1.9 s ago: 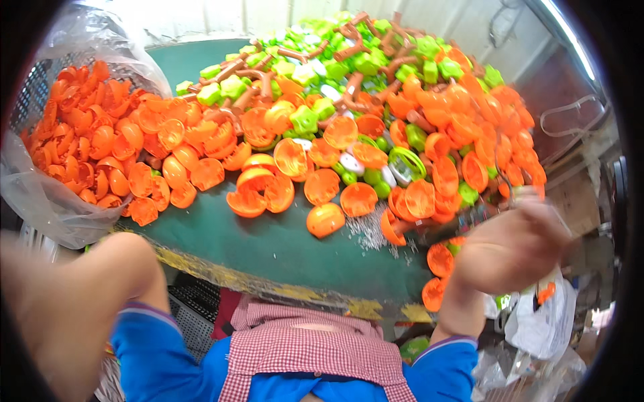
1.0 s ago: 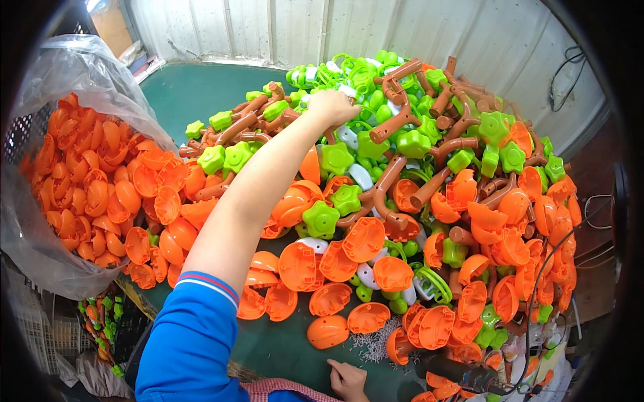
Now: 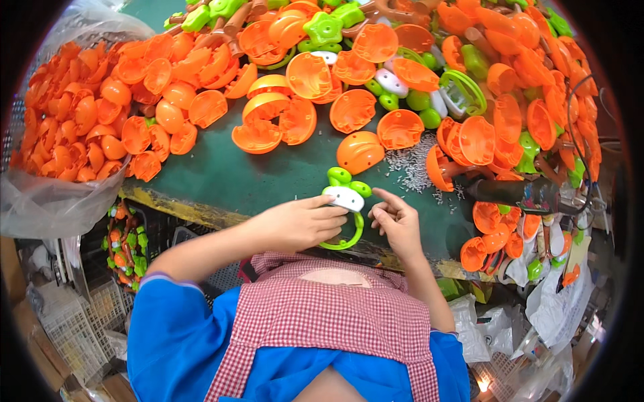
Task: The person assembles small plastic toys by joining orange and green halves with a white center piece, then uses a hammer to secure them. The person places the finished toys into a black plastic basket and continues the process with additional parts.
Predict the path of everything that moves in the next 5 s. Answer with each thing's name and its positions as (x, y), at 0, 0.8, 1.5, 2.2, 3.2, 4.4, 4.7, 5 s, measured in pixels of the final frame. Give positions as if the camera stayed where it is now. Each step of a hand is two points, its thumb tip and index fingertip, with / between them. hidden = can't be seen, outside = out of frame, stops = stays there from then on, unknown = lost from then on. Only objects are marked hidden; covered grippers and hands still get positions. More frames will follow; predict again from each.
green ring with white eye piece: (343, 206) (334, 201) (334, 199) (340, 197) (349, 192) (353, 195) (357, 197) (359, 200)
brown branch with green star: hidden hidden (538, 170) (442, 247) (405, 209) (411, 213) stops
brown branch with green star: hidden hidden hidden hidden hidden (274, 214) (267, 210) (261, 210)
left hand: (318, 238)/(337, 227) (325, 248)/(326, 240) (322, 244)/(323, 238) (336, 245)/(330, 240) (345, 241)/(333, 237) (292, 229)/(295, 225) (277, 216)/(286, 225) (275, 215)/(282, 224)
right hand: (375, 212)/(373, 190) (542, 193)/(545, 187) (590, 135)/(594, 133) (412, 241)/(405, 221) (365, 233)/(360, 216) (356, 239)/(357, 230) (355, 242)/(357, 234) (364, 244)/(363, 236)

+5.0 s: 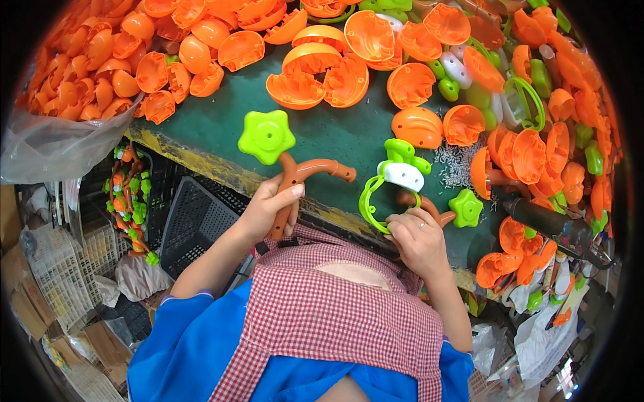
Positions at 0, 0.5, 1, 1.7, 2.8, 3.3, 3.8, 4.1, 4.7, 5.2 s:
brown branch with green star: (441, 215) (442, 220) (443, 222) (444, 220) (433, 221) (443, 231) (442, 226) (448, 226) (431, 233) (435, 228)
brown branch with green star: (291, 174) (297, 169) (311, 178) (319, 166) (319, 166) (332, 198) (322, 188) (325, 188) (314, 191) (314, 191)
orange half shell: (240, 50) (240, 50) (240, 50) (247, 48) (445, 235) (389, 269) (383, 214) (386, 212) (376, 215) (379, 213)
orange half shell with smile: (417, 128) (417, 128) (417, 128) (417, 128) (417, 128) (417, 128) (417, 128) (417, 128) (417, 128) (433, 130)
left hand: (302, 182)/(306, 193) (301, 177)/(304, 193) (321, 194)/(324, 197) (249, 53)/(247, 43) (391, 209)/(406, 176) (416, 181)/(403, 179) (409, 181)/(391, 181) (412, 182)/(401, 177) (397, 191)/(386, 174) (392, 187)/(380, 178)
right hand: (390, 233)/(392, 225) (390, 239)/(393, 232) (388, 246)/(388, 239) (395, 236)/(398, 227) (447, 233)/(454, 221) (415, 255)/(407, 237) (406, 235)/(398, 204) (407, 230)/(393, 209) (426, 215)/(430, 199) (420, 155)/(443, 108)

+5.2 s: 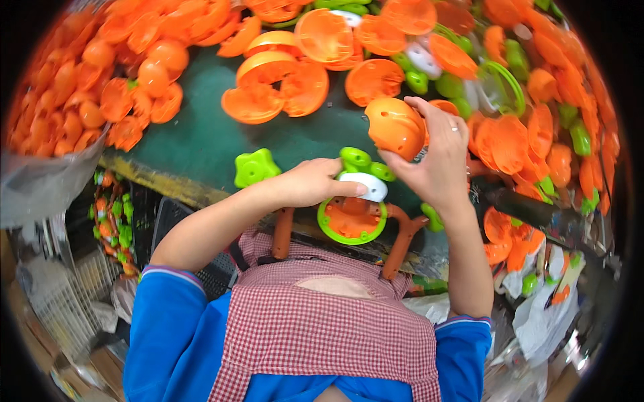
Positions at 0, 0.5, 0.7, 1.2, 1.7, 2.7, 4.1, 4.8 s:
green ring with white eye piece: (357, 194) (331, 188) (332, 188) (351, 195) (351, 193) (363, 184) (366, 186) (370, 186)
orange half shell: (352, 218) (326, 206) (328, 206) (348, 219) (345, 219) hidden hidden hidden
orange half shell with smile: (395, 128) (531, 293) (563, 347) (543, 342) stops
orange half shell with smile: (441, 113) (441, 113) (441, 113) (429, 112) (385, 201) (352, 217) (362, 217) (364, 215)
left hand: (361, 192)/(350, 182) (328, 175)/(332, 170) (335, 174)/(332, 172) (360, 186)/(349, 180) (360, 185)/(352, 178) (365, 179)/(347, 179) (359, 231)/(349, 173) (406, 181)/(415, 164)
right hand: (386, 155)/(405, 102) (543, 307)/(536, 290) (559, 329)/(556, 315) (426, 134)/(429, 122) (401, 166)/(393, 160) (345, 242)/(357, 205) (525, 224)/(538, 217) (510, 207)/(536, 167)

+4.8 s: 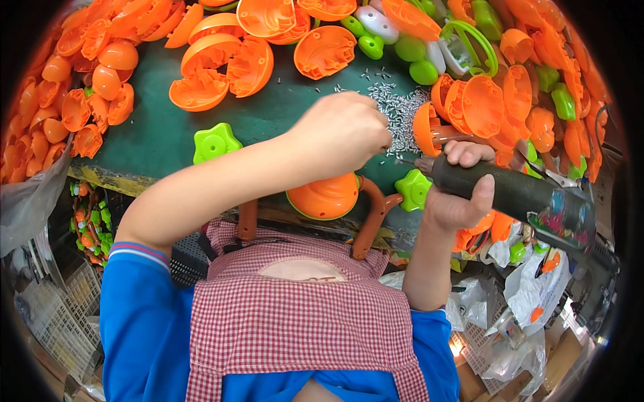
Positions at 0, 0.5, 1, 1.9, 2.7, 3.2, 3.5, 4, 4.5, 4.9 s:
green ring with white eye piece: (334, 162) (336, 162) (334, 158) (330, 150) (332, 150) (336, 154) (339, 155) (339, 154) (337, 143) (337, 154)
orange half shell with smile: (323, 195) (323, 195) (323, 195) (326, 188) (333, 192) (336, 194) (338, 195) (335, 192) (341, 205) (331, 190)
black electric screwdriver: (513, 196) (516, 183) (516, 185) (416, 145) (490, 277) (479, 271) (457, 229) (475, 185) (501, 255) (468, 307)
left hand: (372, 154)/(380, 135) (380, 142)/(382, 132) (350, 170)/(350, 159) (324, 216)/(326, 212) (349, 217)/(351, 202) (332, 212)/(348, 173) (335, 215)/(350, 176) (341, 218)/(350, 171) (357, 200)/(356, 190) (315, 215)/(344, 179)
right hand: (489, 177)/(517, 135) (485, 168)/(514, 121) (495, 183)/(517, 120) (361, 190)/(394, 75) (466, 325)/(530, 186) (436, 280)/(451, 186) (395, 237)/(427, 169) (433, 185)/(466, 127) (490, 295)/(535, 175) (435, 336)/(504, 208)

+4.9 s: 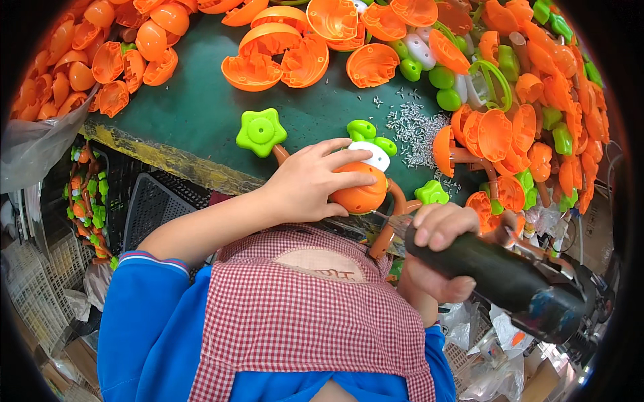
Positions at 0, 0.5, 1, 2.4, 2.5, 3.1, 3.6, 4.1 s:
black electric screwdriver: (495, 273) (448, 244) (508, 165) (522, 139) (525, 151) (523, 165) (472, 154) (416, 153)
left hand: (339, 210)/(374, 179) (345, 210)/(374, 183) (352, 212)/(368, 182) (402, 135)/(401, 121) (398, 131)/(401, 109) (383, 147)/(394, 115) (364, 210)/(351, 139) (367, 211)/(353, 155)
right hand: (466, 306)/(514, 204) (380, 257)/(424, 183) (477, 196)/(459, 138) (518, 166)/(524, 113) (531, 195)/(537, 130) (559, 232)/(558, 150) (511, 251)/(525, 122) (379, 212)/(395, 124)

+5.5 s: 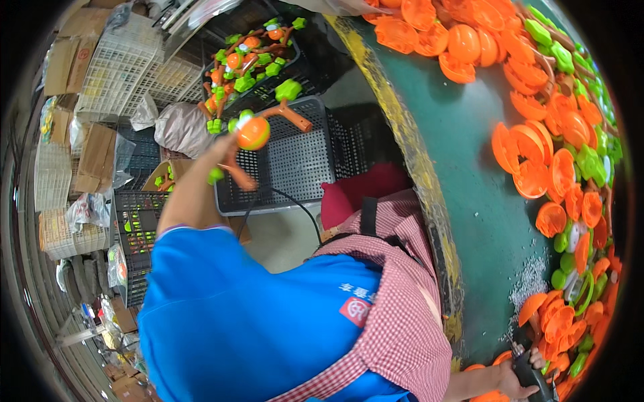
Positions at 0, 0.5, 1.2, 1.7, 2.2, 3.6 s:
green ring with white eye piece: (243, 122) (287, 179) hidden hidden hidden hidden
brown branch with green star: (231, 168) (270, 181) hidden hidden hidden hidden
brown branch with green star: (284, 110) (334, 167) (334, 167) (334, 167) hidden hidden
orange half shell with smile: (253, 134) (283, 173) hidden hidden hidden hidden
black electric screwdriver: (531, 378) (536, 376) (543, 372) stops
dark gray plastic basket: (274, 161) (279, 154) (327, 152) stops
green ring with white eye piece: (571, 239) (571, 239) (571, 239) (571, 239) (571, 239) (494, 255)
left hand: (247, 129)/(246, 141) (359, 178)/(351, 177) (359, 205)/(352, 203) (544, 179)/(556, 174) (599, 178)/(600, 181) (459, 252)/(462, 250)
right hand: (524, 400)/(542, 374) (533, 366)/(543, 361) (523, 368)/(529, 369) (510, 378)/(511, 395) (533, 291)/(541, 286) (545, 253)/(548, 247)

